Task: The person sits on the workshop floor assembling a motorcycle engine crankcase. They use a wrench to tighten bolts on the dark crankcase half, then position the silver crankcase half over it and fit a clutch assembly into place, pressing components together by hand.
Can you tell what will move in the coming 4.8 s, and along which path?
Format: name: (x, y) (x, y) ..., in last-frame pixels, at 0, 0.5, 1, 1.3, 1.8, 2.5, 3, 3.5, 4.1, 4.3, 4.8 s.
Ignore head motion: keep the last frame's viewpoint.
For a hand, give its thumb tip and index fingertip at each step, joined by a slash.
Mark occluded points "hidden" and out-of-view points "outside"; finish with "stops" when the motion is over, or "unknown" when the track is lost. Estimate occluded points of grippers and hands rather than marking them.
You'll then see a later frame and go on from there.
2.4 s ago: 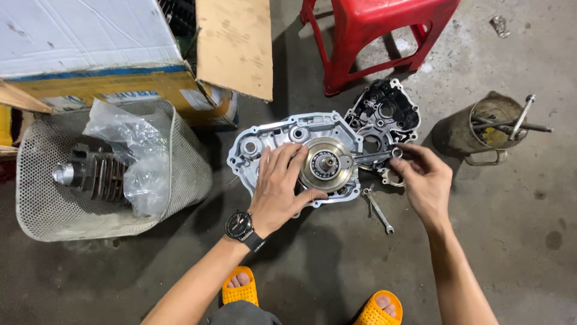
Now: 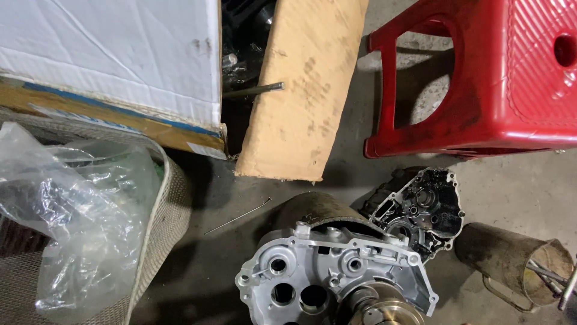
steel crankshaft with connecting rod: hidden hidden (379, 319) (375, 302) (375, 309) (373, 311) (366, 306) (389, 324) (388, 318) stops

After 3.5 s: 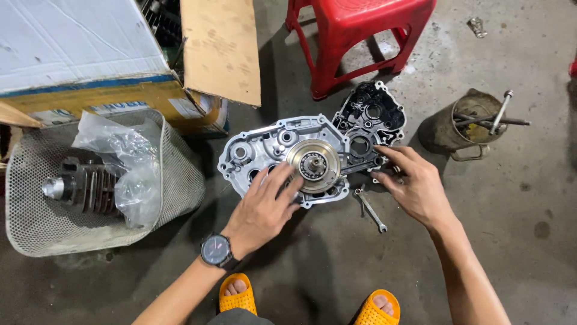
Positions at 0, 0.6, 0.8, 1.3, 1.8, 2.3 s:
right hand: (375, 172)/(377, 148) (380, 166)/(382, 147) (380, 166)/(382, 148) (375, 166)/(381, 139) stops

